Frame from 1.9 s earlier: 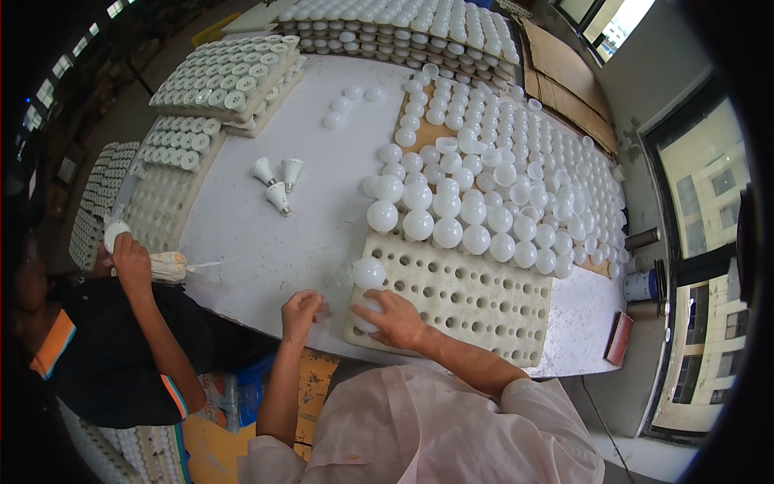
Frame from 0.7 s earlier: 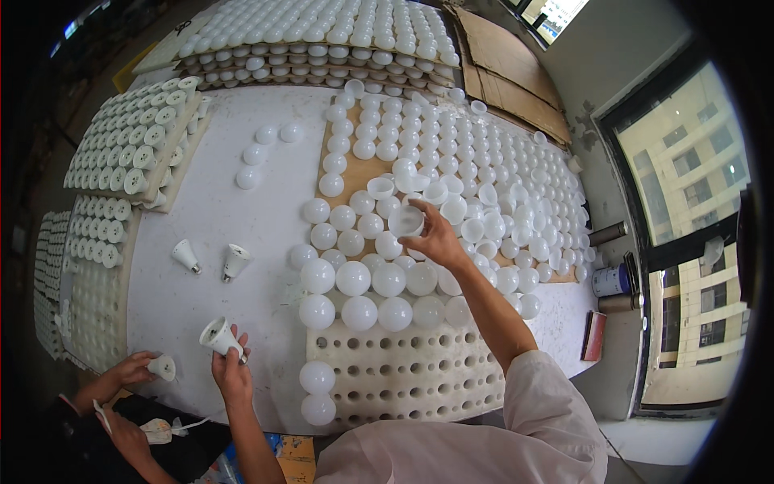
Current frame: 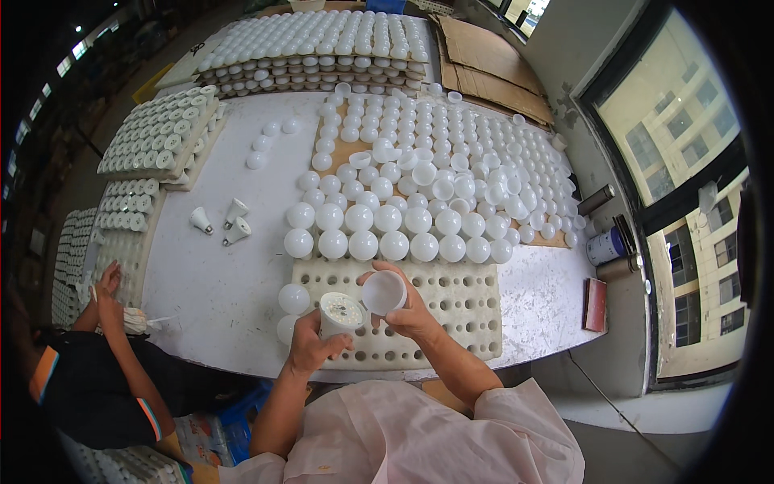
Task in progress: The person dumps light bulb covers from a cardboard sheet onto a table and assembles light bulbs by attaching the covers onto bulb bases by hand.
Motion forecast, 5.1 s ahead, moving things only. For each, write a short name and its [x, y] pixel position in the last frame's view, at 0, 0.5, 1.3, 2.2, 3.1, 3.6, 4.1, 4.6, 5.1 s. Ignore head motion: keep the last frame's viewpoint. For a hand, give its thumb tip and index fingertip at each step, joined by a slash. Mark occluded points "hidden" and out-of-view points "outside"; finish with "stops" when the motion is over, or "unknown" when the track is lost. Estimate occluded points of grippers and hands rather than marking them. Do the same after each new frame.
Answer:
white bulb base: [340, 317] [326, 353] [314, 375] [248, 359] hidden hidden hidden hidden hidden
frosted dome bulb cover: [383, 292] [366, 328] [359, 360] [306, 326] [290, 363] stops
white bulb base: [237, 231] [237, 231] [237, 231] [237, 231] [237, 231] [237, 231] [226, 135] [249, 141] [198, 178]
frosted dome bulb cover: hidden hidden hidden hidden hidden hidden [362, 134] [360, 124] [445, 188]
white bulb base: [201, 219] [201, 219] [201, 219] [201, 219] [201, 219] [195, 224] [220, 191] [258, 173] [270, 181]
white bulb base: [236, 212] [236, 212] [236, 212] [236, 212] [236, 212] [236, 212] [231, 170] [270, 164] [285, 183]
left hand: [348, 337]/[350, 318] [343, 362]/[339, 342] [341, 382]/[333, 373] [264, 353]/[277, 350] [228, 296]/[227, 294] [222, 216]/[200, 206] [237, 195]/[228, 179] [270, 191]/[260, 169] [235, 235]/[232, 222]
right hand: [385, 319]/[373, 265] [366, 360]/[345, 308] [341, 383]/[324, 354] [273, 361]/[271, 316] [281, 369]/[251, 354] [371, 196]/[367, 175] [363, 145]/[361, 125] [361, 137]/[357, 114] [466, 182]/[437, 171]

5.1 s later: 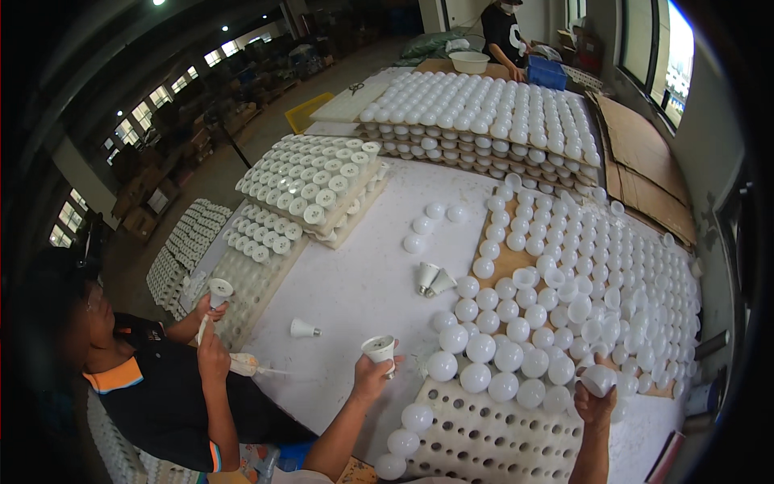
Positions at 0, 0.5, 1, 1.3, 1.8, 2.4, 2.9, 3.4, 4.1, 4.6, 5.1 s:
white bulb base: [380, 353] [447, 452] [452, 473] [448, 476] [444, 479] [442, 483] outside outside [453, 437] hidden hidden
frosted dome bulb cover: [597, 380] [501, 434] [491, 460] [481, 466] [462, 473] [456, 481] [457, 482] outside [472, 419] [451, 419] [444, 419]
white bulb base: hidden hidden hidden hidden hidden hidden hidden [416, 319] [416, 319] [416, 319] [409, 292]
left hand: [389, 363]/[387, 343] [460, 483]/[468, 464] outside outside outside outside outside outside [430, 473]/[433, 461] [398, 370]/[397, 363] [417, 294]/[407, 305]
right hand: [617, 385]/[597, 355] [535, 452]/[506, 434] outside/[495, 465] outside/[483, 476] outside/[465, 479] outside outside outside [463, 446]/[482, 421] [449, 437]/[455, 406] [536, 394]/[544, 377]

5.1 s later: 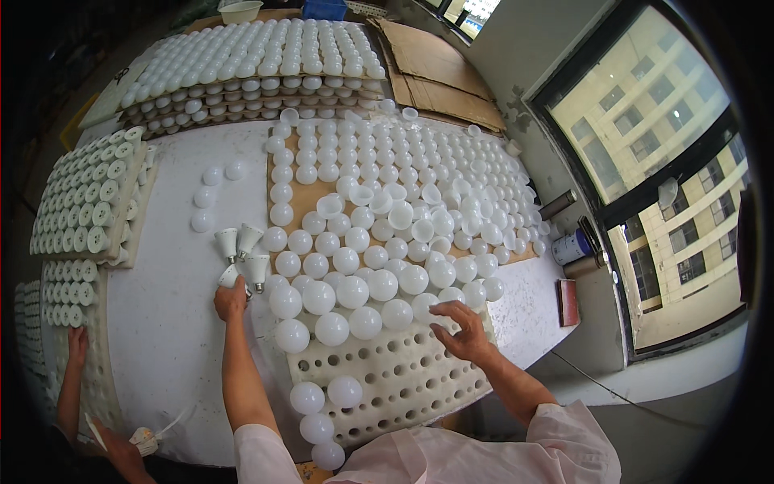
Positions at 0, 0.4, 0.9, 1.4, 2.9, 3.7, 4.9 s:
white bulb base: [230, 278] [224, 330] [403, 414] [494, 416] [488, 445] [498, 455] hidden
frosted dome bulb cover: hidden [408, 215] [462, 288] [472, 356] [452, 419] [460, 430] [360, 420]
white bulb base: hidden hidden hidden hidden hidden [401, 445] [191, 366]
left hand: [240, 276]/[236, 293] [222, 337]/[217, 329] [392, 433]/[365, 402] [483, 427]/[470, 405] [487, 448]/[467, 438] [494, 450]/[475, 441] [202, 353]/[190, 378]
right hand: [434, 329]/[433, 309] [424, 221]/[408, 206] [483, 303]/[488, 270] [497, 372]/[502, 347] [494, 449]/[474, 423] [489, 452]/[487, 449] [410, 376]/[404, 358]

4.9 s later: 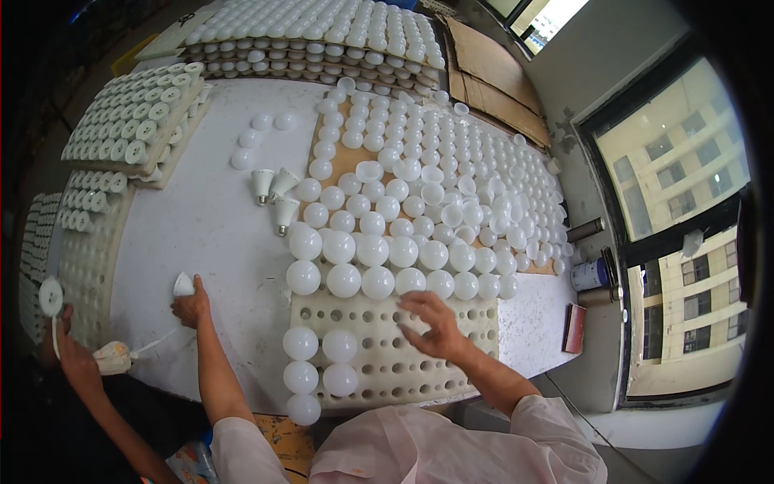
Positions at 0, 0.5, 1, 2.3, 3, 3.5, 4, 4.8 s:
white bulb base: [184, 288] [192, 288] [408, 325] [494, 429] [476, 443] hidden hidden hidden
frosted dome bulb cover: hidden [366, 167] [425, 271] [439, 390] [430, 400] [365, 414] [341, 408] [341, 408]
white bulb base: hidden hidden hidden hidden [343, 400] [343, 400] [182, 317] [200, 296]
left hand: [198, 279]/[179, 302] [201, 294]/[191, 290] [400, 347]/[391, 316] [473, 432]/[454, 413] [460, 435]/[443, 425] [306, 426]/[297, 409] [197, 320]/[178, 335] [203, 311]/[189, 307]
right hand: [402, 328]/[401, 304] [362, 171]/[364, 142] [447, 296]/[449, 245] [477, 430]/[466, 397] [455, 434]/[456, 424] [394, 442]/[378, 444] [371, 390]/[354, 385] [405, 172]/[399, 148]

